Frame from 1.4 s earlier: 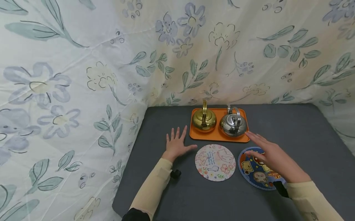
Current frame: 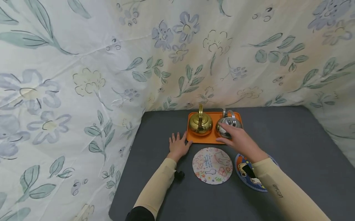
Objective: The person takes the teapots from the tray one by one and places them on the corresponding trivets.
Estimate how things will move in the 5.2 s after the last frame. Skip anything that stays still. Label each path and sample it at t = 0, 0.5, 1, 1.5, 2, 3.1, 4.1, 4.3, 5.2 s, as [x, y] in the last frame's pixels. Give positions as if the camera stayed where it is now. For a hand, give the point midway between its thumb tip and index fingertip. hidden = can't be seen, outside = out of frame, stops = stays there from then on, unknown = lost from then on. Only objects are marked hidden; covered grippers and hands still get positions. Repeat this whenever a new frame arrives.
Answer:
gold teapot: [201, 123] [201, 123] [201, 123] [201, 123] [199, 124] [199, 124] [202, 124] [203, 125] [206, 133]
right hand: [219, 132] [213, 123] [206, 116] [202, 112] [200, 119] [203, 117] [206, 116] [207, 117] [211, 126]

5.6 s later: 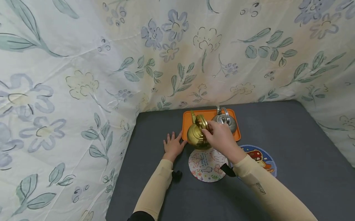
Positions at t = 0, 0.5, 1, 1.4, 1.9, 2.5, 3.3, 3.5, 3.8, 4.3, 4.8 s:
gold teapot: [199, 136] [199, 143] [203, 148] [205, 152] [205, 156] [208, 155] stops
right hand: [205, 128] [206, 135] [209, 140] [210, 145] [210, 150] [212, 148] [225, 132] [234, 124] [241, 117] [241, 110] [235, 109]

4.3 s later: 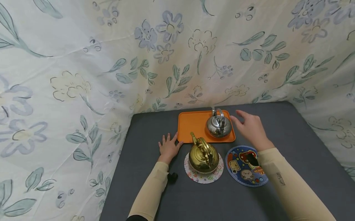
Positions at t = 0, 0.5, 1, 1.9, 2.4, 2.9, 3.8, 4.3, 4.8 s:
silver teapot: [219, 126] [219, 126] [219, 126] [219, 126] [220, 126] [223, 126] [230, 129] [233, 134] [237, 141]
right hand: [236, 113] [230, 112] [225, 112] [222, 116] [224, 116] [229, 116] [238, 119] [242, 125] [247, 132]

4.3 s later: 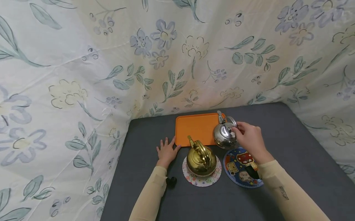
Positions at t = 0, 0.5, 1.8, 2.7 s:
silver teapot: [226, 135] [230, 142] [242, 152] [243, 161]
right hand: [235, 126] [240, 133] [254, 144] [253, 154]

